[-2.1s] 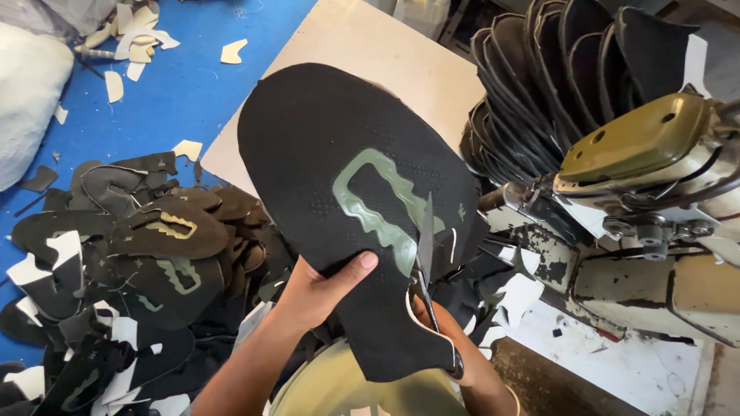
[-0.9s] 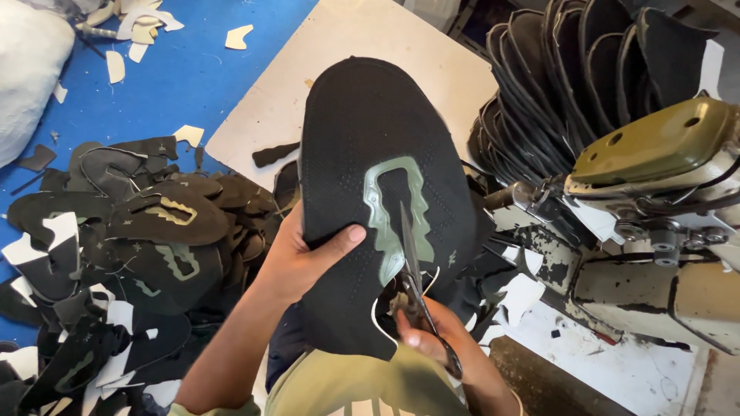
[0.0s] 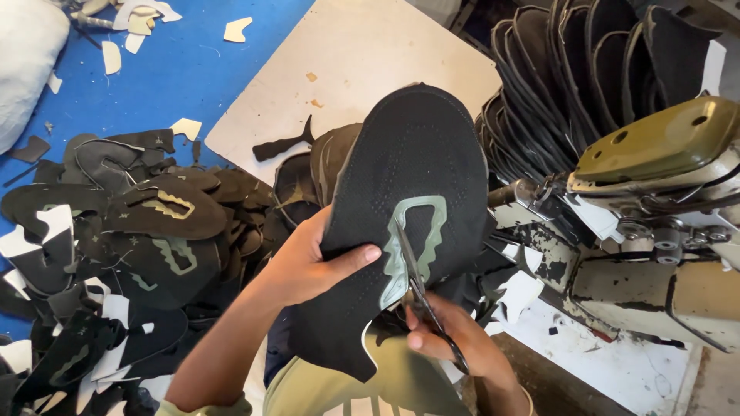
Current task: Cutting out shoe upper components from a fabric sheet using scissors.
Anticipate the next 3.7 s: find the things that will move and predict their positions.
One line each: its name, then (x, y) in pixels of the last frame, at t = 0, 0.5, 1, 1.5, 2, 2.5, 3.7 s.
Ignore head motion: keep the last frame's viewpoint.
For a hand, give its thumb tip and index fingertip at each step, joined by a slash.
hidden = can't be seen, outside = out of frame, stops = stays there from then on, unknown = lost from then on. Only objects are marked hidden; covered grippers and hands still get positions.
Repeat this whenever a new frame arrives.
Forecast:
metal scissors: (417, 292) (425, 283) (422, 284) (419, 294) (419, 292) (427, 266) (430, 267)
black shoe upper with green trim: (399, 225) (397, 221) (398, 232) (402, 248) (402, 248) (404, 228) (422, 236)
left hand: (374, 252)/(377, 214) (377, 247)/(375, 220) (377, 245)/(372, 210) (383, 255)/(384, 212) (385, 254)/(387, 207) (385, 239)/(380, 204) (383, 242)/(385, 198)
right hand: (408, 337)/(412, 325) (412, 325)/(414, 329) (413, 327)/(391, 296) (407, 338)/(406, 323) (407, 341)/(402, 308) (418, 320)/(397, 296) (444, 331)/(403, 258)

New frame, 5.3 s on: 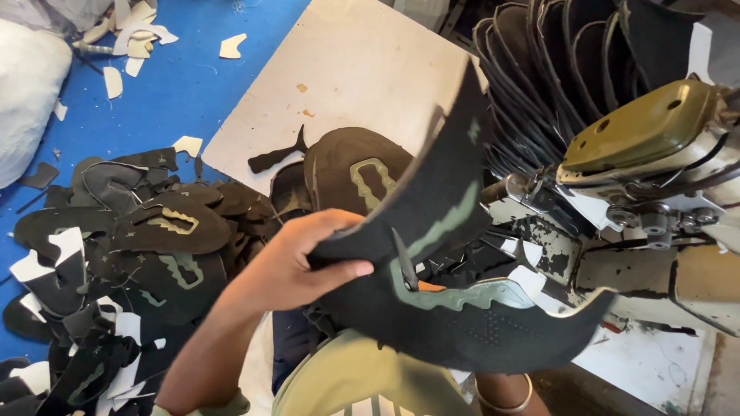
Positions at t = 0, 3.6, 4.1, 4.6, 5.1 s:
metal scissors: (406, 263) hidden hidden (435, 245) (421, 256)
black shoe upper with green trim: (399, 277) (399, 262) (377, 256) (395, 267) (368, 280)
left hand: (367, 271)/(372, 229) (387, 257)/(385, 233) (351, 229)/(346, 213) (376, 243)/(371, 227) (359, 237)/(355, 229)

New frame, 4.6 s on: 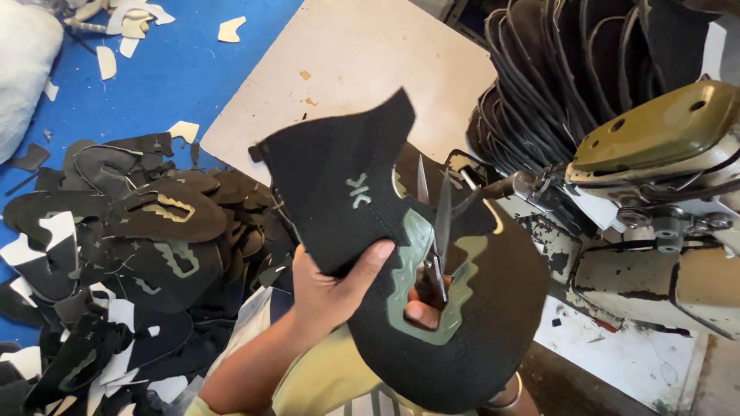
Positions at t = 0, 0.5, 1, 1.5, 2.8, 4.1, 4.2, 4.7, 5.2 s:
metal scissors: (437, 243) (424, 255) (405, 292) (446, 268) (434, 279) (426, 260) (426, 259) (439, 284) (426, 291)
black shoe upper with green trim: (405, 272) (376, 283) (222, 257) (172, 218) stops
black shoe upper with green trim: (430, 183) (430, 183) (430, 183) (430, 183) (369, 169) (362, 179) (357, 181) (387, 204) (389, 198)
left hand: (384, 245)/(379, 228) (365, 238)/(361, 230) (159, 249)/(131, 221) (284, 215)/(236, 196) (361, 231)/(356, 201) (363, 233)/(356, 204) (362, 232)/(359, 207) (382, 252)/(381, 229) (355, 226)/(352, 186)
right hand: outside/(420, 415) (388, 323)/(388, 321) (401, 317)/(398, 321) (443, 293)/(435, 312) (419, 344)/(401, 298) (407, 334)/(401, 311) (403, 338)/(394, 304) (417, 320)/(397, 293) (411, 332)/(425, 339)

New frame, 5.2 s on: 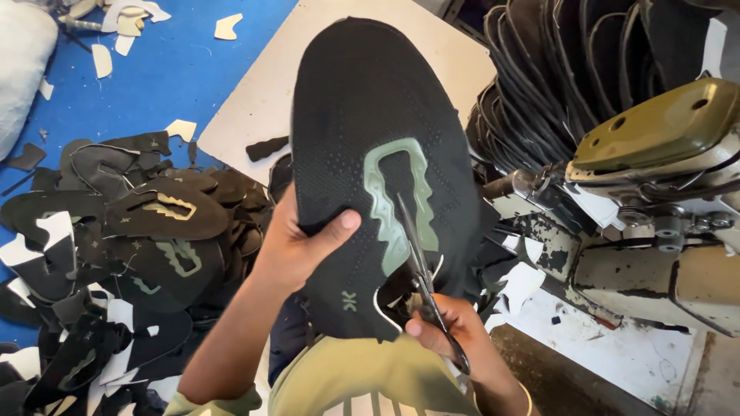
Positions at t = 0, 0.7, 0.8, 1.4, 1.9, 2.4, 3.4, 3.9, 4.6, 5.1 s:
metal scissors: (423, 283) (420, 284) (420, 281) (419, 286) (429, 283) (422, 290) (419, 284) (431, 258) (420, 275) (427, 256)
black shoe upper with green trim: (387, 187) (392, 200) (391, 199) (394, 214) (400, 223) (391, 221) (394, 235) (405, 233) (395, 233) (410, 231)
left hand: (352, 218)/(349, 177) (362, 227)/(355, 181) (363, 227)/(359, 184) (366, 241)/(365, 194) (376, 254)/(373, 223) (366, 227)/(361, 195) (373, 239)/(372, 199) (386, 245)/(381, 215) (373, 235)/(368, 189) (383, 244)/(384, 199)
right hand: (409, 324)/(422, 331) (414, 339)/(405, 318) (417, 332)/(406, 317) (410, 329)/(418, 328) (410, 333)/(419, 327) (411, 327)/(417, 329) (408, 327)/(396, 314) (412, 325)/(387, 284) (414, 321)/(401, 312) (438, 324)/(396, 272)

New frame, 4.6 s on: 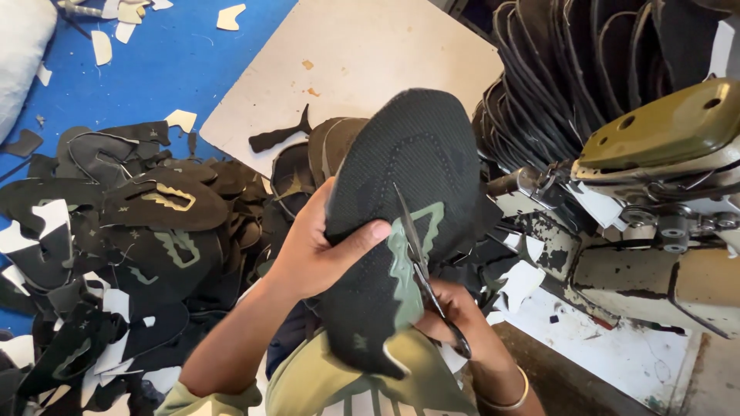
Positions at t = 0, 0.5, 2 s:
metal scissors: (421, 272) (430, 253) (425, 235)
black shoe upper with green trim: (399, 229) (414, 227) (415, 256)
left hand: (378, 230)/(374, 184) (388, 239)/(390, 194) (368, 265)/(372, 212)
right hand: (415, 317)/(402, 309) (441, 320)/(398, 268) (406, 316)/(401, 288)

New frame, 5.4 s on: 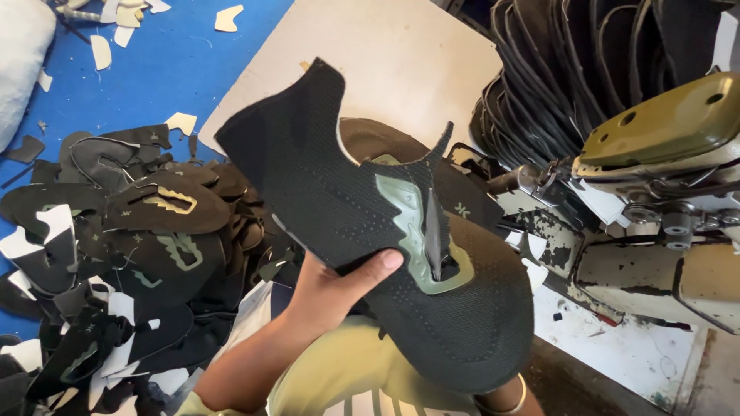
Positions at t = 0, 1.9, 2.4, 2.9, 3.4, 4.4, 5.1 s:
metal scissors: hidden hidden (436, 242) (424, 237) (434, 192) (435, 266) (448, 271)
black shoe upper with green trim: (399, 237) (410, 271) (396, 268) (383, 267) (381, 252) (180, 216) (180, 216)
black shoe upper with green trim: (399, 156) (399, 156) (399, 156) (399, 156) (399, 156) (392, 209) (365, 175)
left hand: (393, 256)/(391, 222) (394, 251)/(388, 233) (377, 238)/(370, 216) (366, 238)/(359, 223) (354, 240)/(341, 203) (386, 230)/(327, 195) (312, 184)/(315, 163)

